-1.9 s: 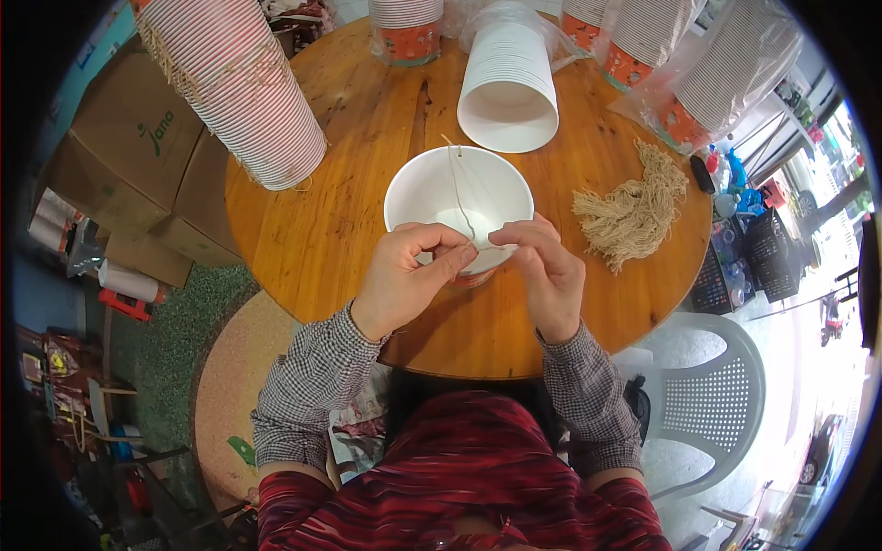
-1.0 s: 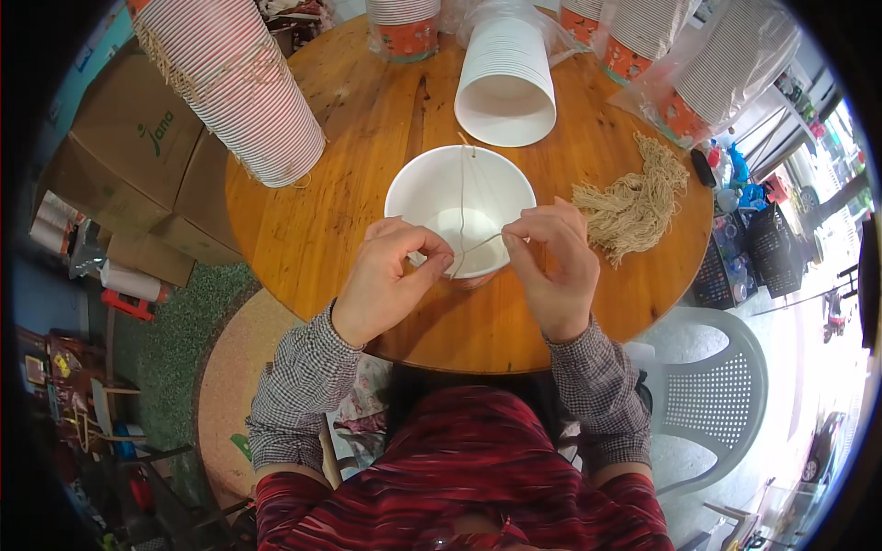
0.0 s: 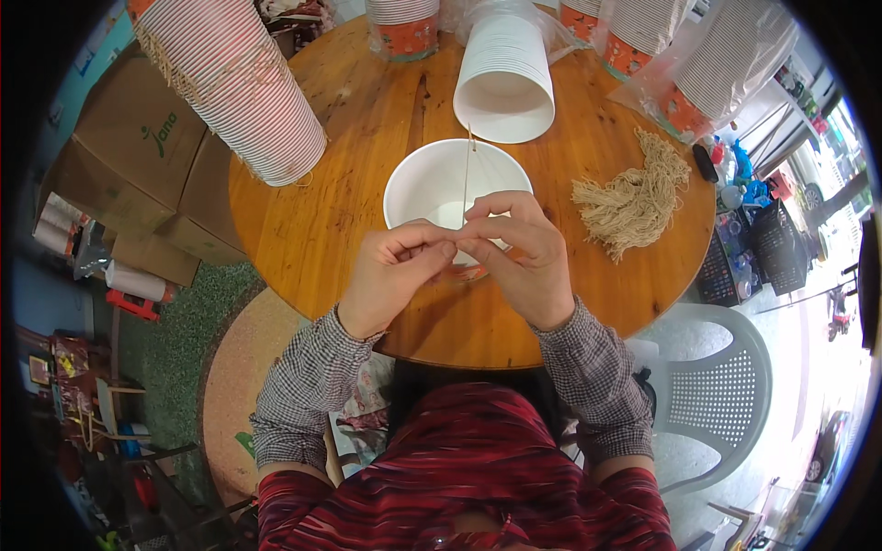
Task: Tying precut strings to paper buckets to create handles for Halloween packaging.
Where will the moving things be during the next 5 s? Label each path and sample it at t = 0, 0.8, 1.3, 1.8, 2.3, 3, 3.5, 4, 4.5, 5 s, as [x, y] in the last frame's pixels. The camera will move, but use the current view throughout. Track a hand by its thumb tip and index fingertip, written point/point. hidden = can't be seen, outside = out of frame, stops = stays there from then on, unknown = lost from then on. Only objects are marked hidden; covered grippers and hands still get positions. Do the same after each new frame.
orange paper bucket with white inside: [458, 201] [464, 205] [467, 206] [470, 205] [475, 208] [487, 211] stops
piece of tan twine: [464, 209] [478, 213] [483, 220] [486, 218] [483, 222] [499, 219] stops
left hand: [449, 245]/[462, 242] [442, 237]/[446, 238] [444, 253]/[446, 242] [448, 252]/[450, 245] [449, 243]/[461, 250] [458, 246]/[470, 253] [471, 250]/[470, 245] [456, 231]/[464, 239] [454, 231]/[466, 238] [462, 242]/[473, 249]
right hand: [470, 246]/[466, 234] [465, 251]/[467, 244] [468, 256]/[473, 250] [475, 251]/[475, 245] [476, 254]/[469, 242] [481, 244]/[478, 240] [481, 236]/[479, 232] [484, 228]/[475, 230] [480, 246]/[476, 229] [489, 236]/[486, 231]

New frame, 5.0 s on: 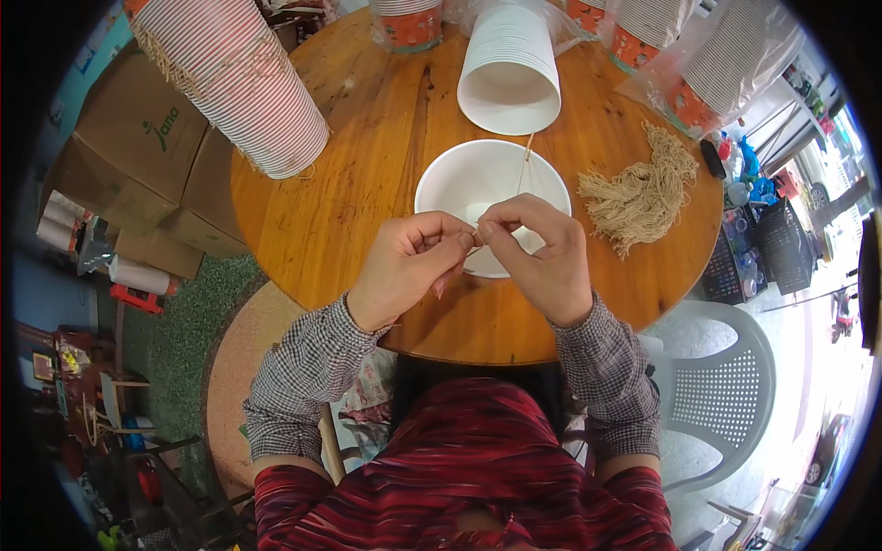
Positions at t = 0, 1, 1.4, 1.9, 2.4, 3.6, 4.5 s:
orange paper bucket with white inside: [492, 201] [487, 205] [487, 207] [482, 205] [508, 234] [505, 219] [510, 208]
piece of tan twine: [504, 209] [507, 212] [505, 209] [489, 207] [512, 229] [510, 218] [514, 212]
left hand: [465, 236]/[476, 243] [455, 240]/[466, 245] [456, 256]/[471, 258] [460, 254]/[468, 253] [459, 255]/[463, 243] [467, 267]/[461, 262] [465, 283]/[467, 281]
right hand: [493, 231]/[489, 225] [494, 239]/[492, 233] [497, 229]/[502, 226] [499, 234]/[476, 202] [527, 214]/[520, 190] [539, 197]/[538, 188] [506, 254]/[503, 245]

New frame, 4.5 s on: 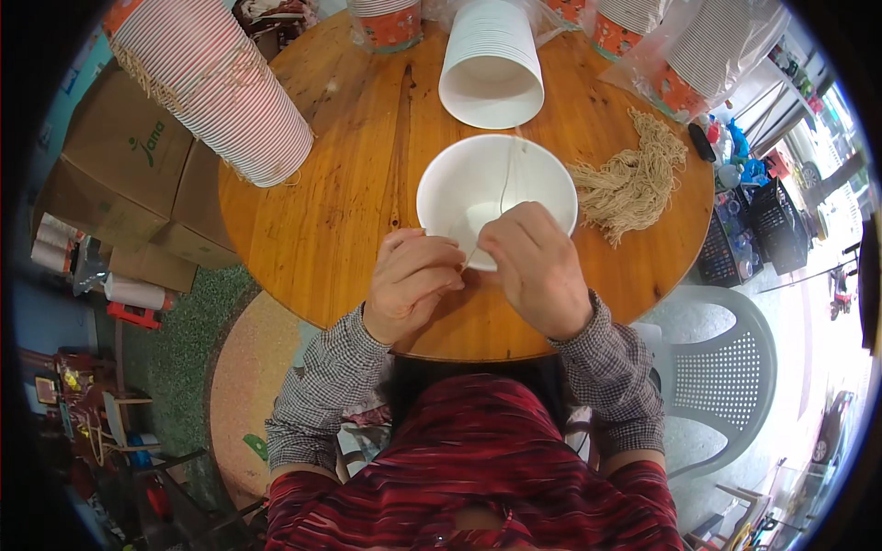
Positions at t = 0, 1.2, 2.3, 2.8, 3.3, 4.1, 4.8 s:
orange paper bucket with white inside: [496, 202] [507, 193] [489, 180] [497, 179] [501, 178] [497, 182] hidden
piece of tan twine: [500, 207] [518, 212] [511, 203] [519, 202] [566, 196] [496, 262] hidden
left hand: [454, 282]/[456, 279] [483, 272]/[485, 257] [496, 253]/[505, 244] [507, 248]/[519, 242] [497, 246]/[520, 243] [463, 241]/[471, 226] unknown
right hand: [494, 250]/[491, 241] [513, 276]/[516, 265] [514, 278]/[518, 269] [526, 271]/[530, 261] [572, 229]/[577, 218] [567, 209]/[559, 203] [548, 231]/[545, 224]

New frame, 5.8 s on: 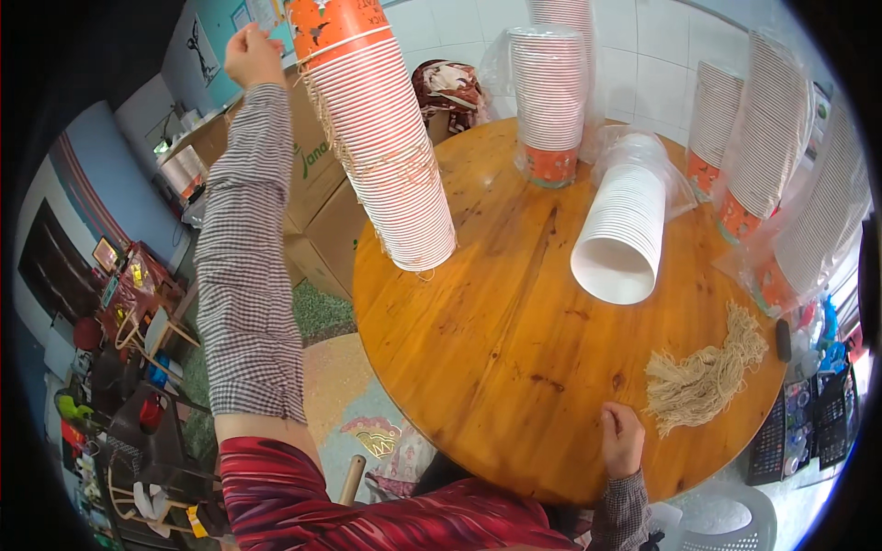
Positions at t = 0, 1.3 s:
left hand: [255, 27]/[259, 25] outside

